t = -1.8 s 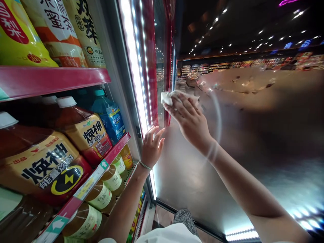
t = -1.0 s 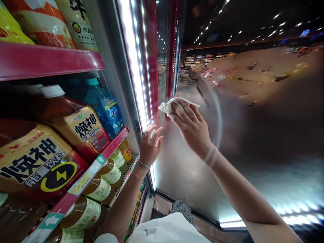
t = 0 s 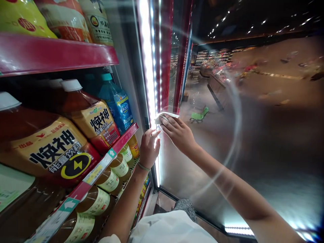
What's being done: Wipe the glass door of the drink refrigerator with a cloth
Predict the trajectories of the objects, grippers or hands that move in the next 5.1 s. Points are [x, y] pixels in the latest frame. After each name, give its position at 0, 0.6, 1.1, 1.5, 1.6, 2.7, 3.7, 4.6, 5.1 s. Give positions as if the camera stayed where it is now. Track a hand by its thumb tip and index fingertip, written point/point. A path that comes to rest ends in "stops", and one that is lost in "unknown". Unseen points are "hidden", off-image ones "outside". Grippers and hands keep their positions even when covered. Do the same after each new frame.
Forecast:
white wiping cloth: [166, 117] [184, 122] [186, 127] [173, 133] [175, 127] [166, 130] [173, 139] [183, 123] [204, 62]
left hand: [158, 139]/[160, 132] [163, 139]/[166, 131] [165, 140]/[168, 133] [160, 140]/[162, 133] [160, 140]/[161, 133] [155, 142]/[156, 134] [164, 144]/[164, 136] [170, 141]/[171, 132] [180, 134]/[182, 124]
right hand: [167, 127]/[160, 121] [187, 132]/[177, 124] [188, 138]/[179, 129] [176, 140]/[167, 133] [175, 139]/[167, 131] [166, 142]/[159, 136] [176, 145]/[169, 137] [186, 131]/[177, 123] [200, 97]/[189, 83]

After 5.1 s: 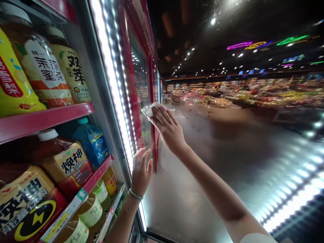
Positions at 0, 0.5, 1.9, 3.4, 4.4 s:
white wiping cloth: [154, 110] [166, 114] [202, 102] [255, 108] [265, 121]
left hand: [150, 160]/[150, 150] [172, 152]/[163, 137] [179, 147]/[168, 132] [209, 145]/[211, 130] [219, 146]/[227, 131]
right hand: [157, 130]/[148, 122] [168, 125]/[158, 115] [199, 123]/[190, 111] [239, 122]/[239, 107] [261, 135]/[262, 121]

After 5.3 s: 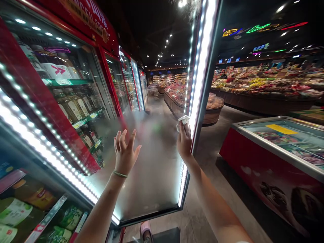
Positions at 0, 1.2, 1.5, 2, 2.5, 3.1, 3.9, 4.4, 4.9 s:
white wiping cloth: [183, 122] [168, 117] [170, 110] [163, 114] [158, 105] [151, 104] [135, 111] [142, 111] [125, 115]
left hand: [138, 144]/[135, 131] [135, 143]/[136, 130] [134, 143]/[134, 130] [132, 143]/[133, 130] [132, 143]/[132, 130] [127, 143]/[126, 129] [121, 143]/[117, 130] [121, 146]/[116, 132] [110, 143]/[102, 129]
right hand: [179, 131]/[177, 120] [169, 126]/[164, 117] [169, 122]/[164, 113] [163, 121]/[155, 113] [159, 118]/[151, 110] [150, 117]/[140, 108] [140, 118]/[129, 113] [142, 121]/[131, 113] [130, 124]/[118, 116]

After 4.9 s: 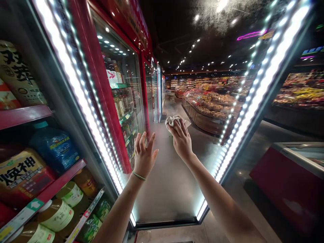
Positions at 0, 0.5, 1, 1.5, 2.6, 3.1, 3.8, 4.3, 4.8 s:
white wiping cloth: [177, 123] [179, 121] [162, 122] [165, 120] [152, 131] [168, 136] [189, 143] [201, 142] [229, 150]
left hand: [155, 148]/[154, 134] [152, 147]/[148, 134] [151, 147]/[143, 134] [150, 148]/[141, 135] [145, 152]/[136, 139] [145, 155]/[135, 142] [163, 159]/[156, 145] [177, 161]/[173, 147] [186, 164]/[186, 150]
right hand: [178, 132]/[172, 124] [174, 132]/[168, 122] [164, 132]/[155, 123] [162, 132]/[153, 123] [156, 141]/[147, 133] [161, 145]/[154, 136] [183, 151]/[178, 141] [198, 153]/[194, 144] [219, 156]/[221, 146]

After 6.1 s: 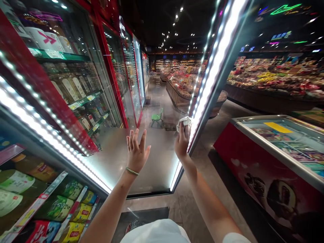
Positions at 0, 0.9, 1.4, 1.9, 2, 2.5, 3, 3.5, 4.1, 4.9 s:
white wiping cloth: [184, 124] [153, 126] [151, 127] [132, 124] [130, 130] [125, 124] [111, 125] [116, 132] [109, 139] [131, 140]
left hand: [148, 145]/[146, 131] [129, 144]/[124, 130] [118, 145]/[110, 131] [112, 143]/[98, 131] [112, 143]/[97, 131] [107, 144]/[95, 132] [103, 147]/[90, 135] [97, 150]/[86, 138] [94, 155]/[85, 142] [108, 153]/[99, 140]
right hand: [179, 135]/[179, 125] [153, 135]/[148, 128] [146, 134]/[141, 126] [132, 135]/[124, 127] [129, 137]/[120, 129] [122, 135]/[113, 127] [113, 135]/[104, 127] [113, 141]/[104, 132] [111, 146]/[102, 139] [129, 147]/[121, 139]

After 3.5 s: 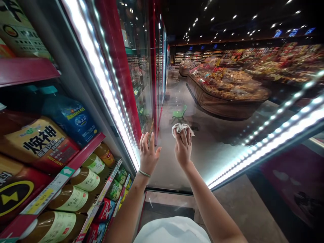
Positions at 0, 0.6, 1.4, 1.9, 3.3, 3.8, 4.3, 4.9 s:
white wiping cloth: [182, 130] [168, 135] [195, 139] [229, 138] [252, 153] [239, 148] [227, 145] [207, 140]
left hand: [160, 146]/[154, 133] [158, 150]/[152, 137] [171, 150]/[169, 137] [186, 153]/[191, 141] [217, 156]/[230, 144] [211, 157]/[222, 144] [199, 154]/[207, 141] [178, 149]/[180, 137]
right hand: [175, 138]/[171, 129] [169, 143]/[162, 135] [190, 146]/[185, 137] [216, 149]/[216, 138] [244, 159]/[253, 151] [233, 159]/[233, 150] [222, 154]/[218, 144] [200, 150]/[195, 142]

